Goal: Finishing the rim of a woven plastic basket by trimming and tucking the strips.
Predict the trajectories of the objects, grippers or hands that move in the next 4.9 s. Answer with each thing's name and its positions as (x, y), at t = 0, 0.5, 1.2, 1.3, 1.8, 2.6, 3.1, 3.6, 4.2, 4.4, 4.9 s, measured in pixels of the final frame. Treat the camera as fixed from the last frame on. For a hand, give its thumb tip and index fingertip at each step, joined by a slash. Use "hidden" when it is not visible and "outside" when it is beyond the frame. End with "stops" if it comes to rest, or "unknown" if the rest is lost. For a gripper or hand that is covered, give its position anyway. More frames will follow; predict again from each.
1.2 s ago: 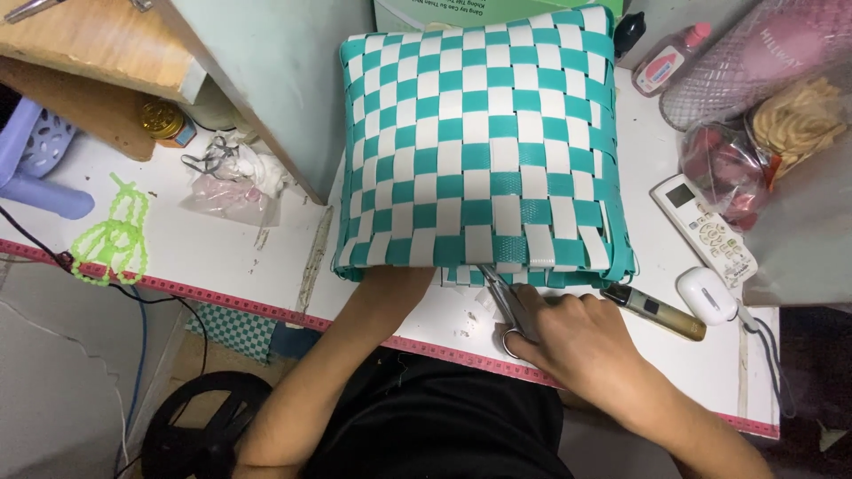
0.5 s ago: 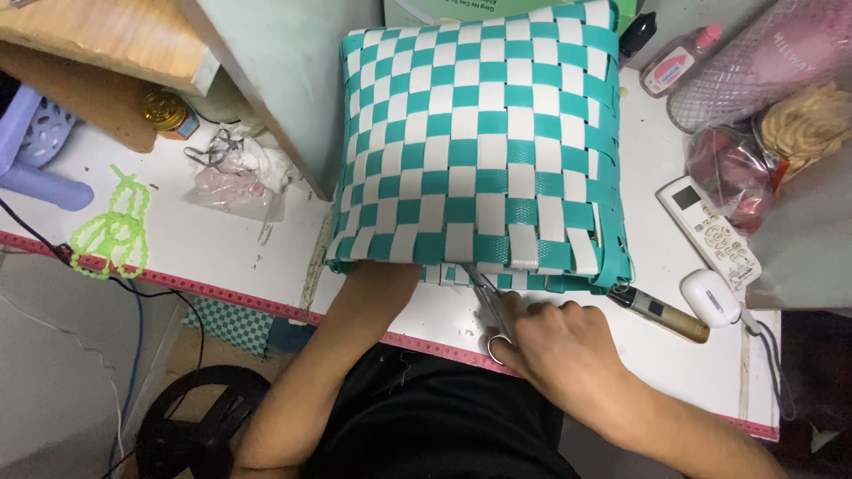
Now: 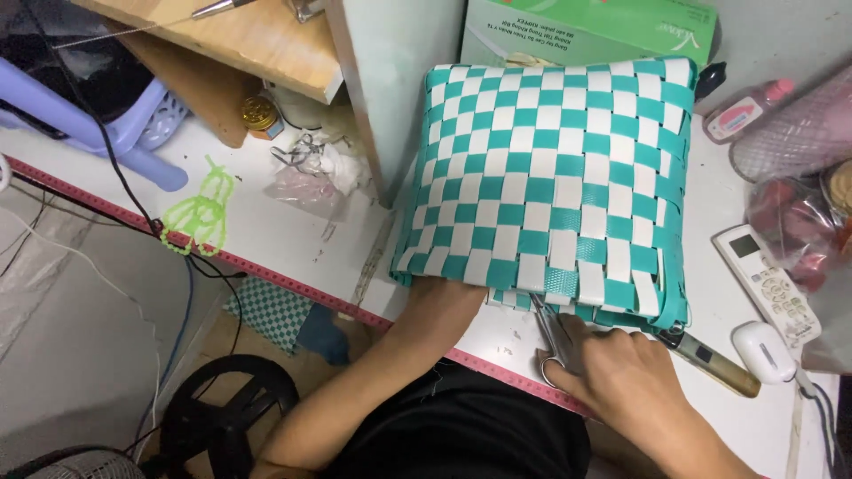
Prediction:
teal and white woven basket: (549, 193) (540, 188) (541, 213) (541, 215) (544, 211) (545, 211) (545, 212) (547, 209) (533, 221) stops
metal scissors: (551, 337) (552, 341) (549, 367) (549, 370) (550, 375) (539, 370) (540, 369) (541, 367) (542, 378) (539, 379) (535, 377)
left hand: (410, 300)/(419, 313) (457, 326)/(469, 346) (517, 379)/(478, 348) (522, 401)/(478, 349) (477, 352)/(480, 352) (469, 345)/(477, 362) (462, 341)/(476, 346) (455, 308)/(479, 337) (488, 337)/(477, 340) (496, 334)/(478, 334) (482, 324)/(478, 335)
right hand: (546, 366)/(578, 336) (543, 363)/(582, 347) (548, 368)/(585, 364) (547, 377)/(585, 367) (549, 393)/(569, 348) (538, 381)/(567, 360) (538, 374)/(564, 364) (543, 375)/(563, 356) (548, 366)/(553, 350) (546, 375)/(562, 362) (543, 371)/(553, 361)

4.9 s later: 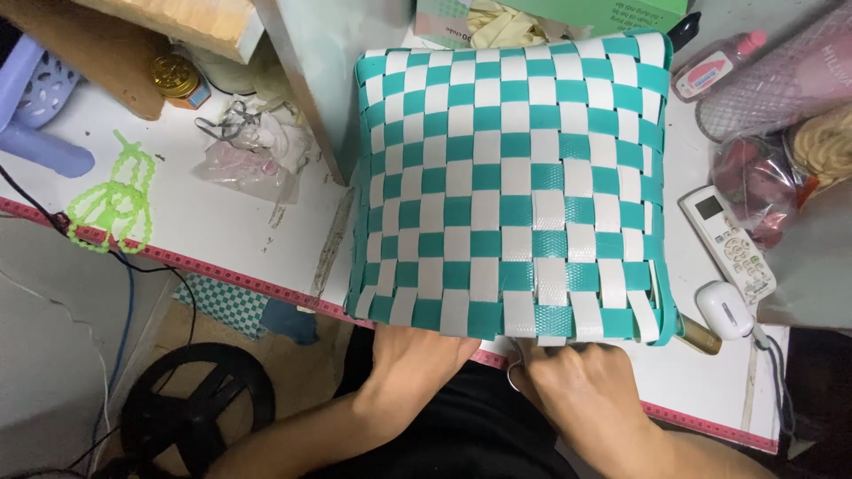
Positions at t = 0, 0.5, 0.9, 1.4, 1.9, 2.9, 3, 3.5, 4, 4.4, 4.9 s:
teal and white woven basket: (513, 189) (515, 188) (516, 187) (535, 198) (542, 199) (515, 199) (515, 199) (522, 203) (527, 205) (522, 212) (526, 217)
metal scissors: (516, 354) (519, 349) (521, 348) (528, 358) (532, 359) (548, 375) (539, 374) (536, 373) (531, 372) (530, 379) (531, 387)
left hand: (460, 305)/(457, 318) (459, 299)/(458, 317) (466, 305)/(461, 307) (456, 337)/(463, 344) (515, 470)/(522, 456) (492, 350)/(461, 331) (484, 350)/(455, 345) (485, 352)/(445, 367) (430, 335)/(440, 374) (425, 337)/(442, 379) (435, 336)/(444, 373)
right hand: (525, 348)/(535, 336) (536, 345)/(537, 324) (547, 358)/(538, 340) (532, 340)/(543, 319) (539, 335)/(556, 338) (550, 370)/(580, 369) (548, 360)/(576, 378) (543, 365)/(548, 342) (535, 359)/(533, 338) (536, 358)/(533, 333) (534, 363)/(545, 354)

